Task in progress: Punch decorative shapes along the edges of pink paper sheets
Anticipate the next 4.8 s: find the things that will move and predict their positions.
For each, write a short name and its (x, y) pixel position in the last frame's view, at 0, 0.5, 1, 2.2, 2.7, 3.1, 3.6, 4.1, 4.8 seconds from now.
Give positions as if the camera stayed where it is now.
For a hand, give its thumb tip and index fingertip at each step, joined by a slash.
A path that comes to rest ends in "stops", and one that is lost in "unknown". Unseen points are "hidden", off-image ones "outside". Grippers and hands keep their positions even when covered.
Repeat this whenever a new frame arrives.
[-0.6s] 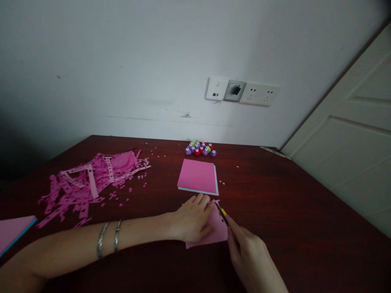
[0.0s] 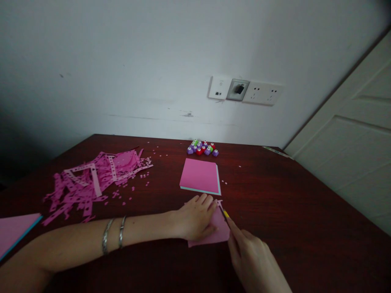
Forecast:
light pink paper sheet: (213, 225) (214, 224) (214, 225) (212, 224) (213, 223) (207, 219) (207, 210) (208, 212) (208, 214)
yellow utility knife: (228, 218) (230, 224) (231, 226) hidden hidden hidden (243, 240) (243, 240) (242, 244)
left hand: (218, 229)/(220, 204) (219, 230)/(221, 205) (217, 229)/(222, 207) (219, 231)/(221, 207) (219, 231)/(222, 207) (199, 230)/(224, 225) (204, 243)/(217, 230) (210, 233)/(221, 224) (212, 234)/(224, 218)
right hand: (237, 236)/(225, 218) (240, 245)/(228, 225) (238, 249)/(227, 229) unknown

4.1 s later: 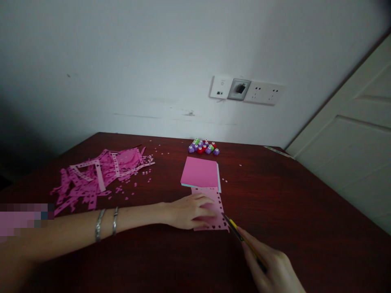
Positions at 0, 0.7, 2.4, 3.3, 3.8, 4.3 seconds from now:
yellow utility knife: (241, 234) (240, 237) (240, 231) (113, 172) stops
left hand: (209, 228)/(220, 219) (211, 229)/(223, 214) (226, 217)/(230, 212) (129, 162)/(121, 163) (129, 160)/(125, 158) unknown
right hand: (245, 245)/(233, 225) (245, 252)/(234, 229) (241, 236)/(241, 220) (235, 218)/(227, 215) (229, 207)/(223, 205) (218, 205)/(221, 201)

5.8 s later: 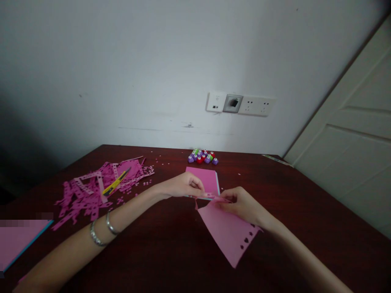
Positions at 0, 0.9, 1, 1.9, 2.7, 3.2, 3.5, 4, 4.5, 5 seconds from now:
light pink paper sheet: (230, 227) (214, 224) (212, 220) (215, 223) (224, 227) (220, 222) (222, 215) (218, 195) (221, 198) (228, 196)
long punched pink paper strip: (208, 196) (217, 193) (218, 194) (198, 201) (197, 217) (191, 225) (195, 213) (197, 188) (195, 191) (201, 201)
short punched pink paper strip: hidden hidden hidden hidden hidden hidden hidden (232, 181) (233, 179) (237, 174)
left hand: (209, 198)/(204, 199) (209, 192)/(205, 194) (209, 194)/(205, 196) (211, 192)/(209, 193) (219, 197)/(211, 203) (210, 194)/(206, 201) (207, 191)/(209, 196) (201, 181)/(201, 183) (198, 183)/(198, 186) (202, 197)/(199, 206)

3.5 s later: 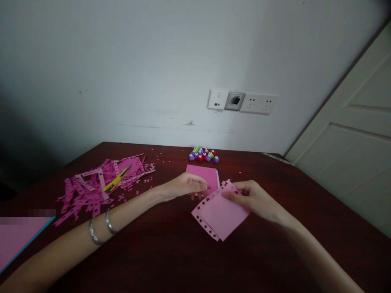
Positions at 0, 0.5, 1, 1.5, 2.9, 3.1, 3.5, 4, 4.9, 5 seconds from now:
light pink paper sheet: (224, 212) (219, 192) (222, 196) (230, 193) (228, 214) (223, 221) (230, 233) (247, 239) (230, 220) (230, 221)
long punched pink paper strip: (197, 210) (199, 185) (197, 189) (203, 198) hidden hidden hidden hidden hidden hidden
short punched pink paper strip: hidden (233, 178) (234, 177) (238, 172) (219, 189) (208, 197) (202, 212) (199, 197) (211, 194) (209, 197)
left hand: (209, 188)/(211, 193) (203, 179)/(202, 181) (200, 180)/(199, 183) (203, 194)/(200, 203) unknown
right hand: (223, 194)/(223, 202) (233, 190)/(226, 176) (231, 193)/(228, 177) (236, 189)/(233, 174) (229, 204)/(227, 197) (219, 206)/(216, 205) (214, 209)/(223, 223) (222, 215)/(225, 227) (222, 214)/(219, 208) (223, 216)/(219, 209)

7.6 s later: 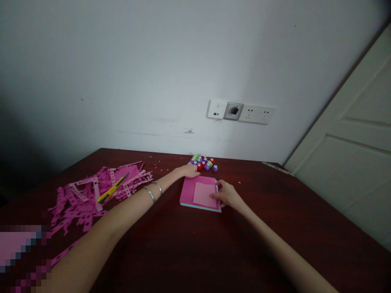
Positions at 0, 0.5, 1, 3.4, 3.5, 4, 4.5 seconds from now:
left hand: (200, 175)/(195, 177) (203, 181)/(195, 174) (202, 180)/(199, 175) (194, 192)/(191, 171) (194, 192)/(189, 170) (194, 192)/(187, 169) (195, 184)/(185, 167)

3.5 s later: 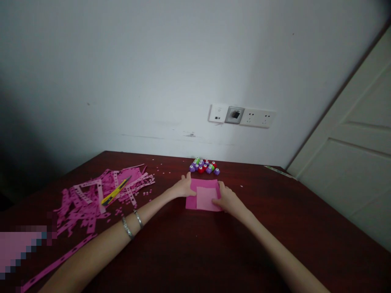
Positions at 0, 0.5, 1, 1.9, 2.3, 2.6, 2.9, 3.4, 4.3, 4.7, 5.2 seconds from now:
purple craft punch: (192, 168) (192, 168) (192, 168) (192, 168) (192, 168) (192, 168) (192, 168) (193, 168) (210, 175) (213, 178) (226, 184)
left hand: (196, 195)/(191, 173) (196, 196)/(189, 172) (197, 187)/(187, 170) (181, 173)/(182, 170) (181, 173)/(182, 169) (181, 173)/(182, 170) (188, 169)/(185, 167) (193, 171)/(190, 170) (210, 179)/(208, 176) (213, 183)/(212, 179) (202, 192)/(199, 188)
right hand: (215, 201)/(217, 185) (215, 196)/(217, 188) (221, 184)/(223, 186) (227, 182)/(225, 178) (227, 182)/(225, 177) (227, 182)/(226, 177) (227, 181)/(225, 178) (228, 181)/(225, 177) (215, 180)/(212, 175) (213, 183)/(212, 179) (229, 189)/(226, 187)

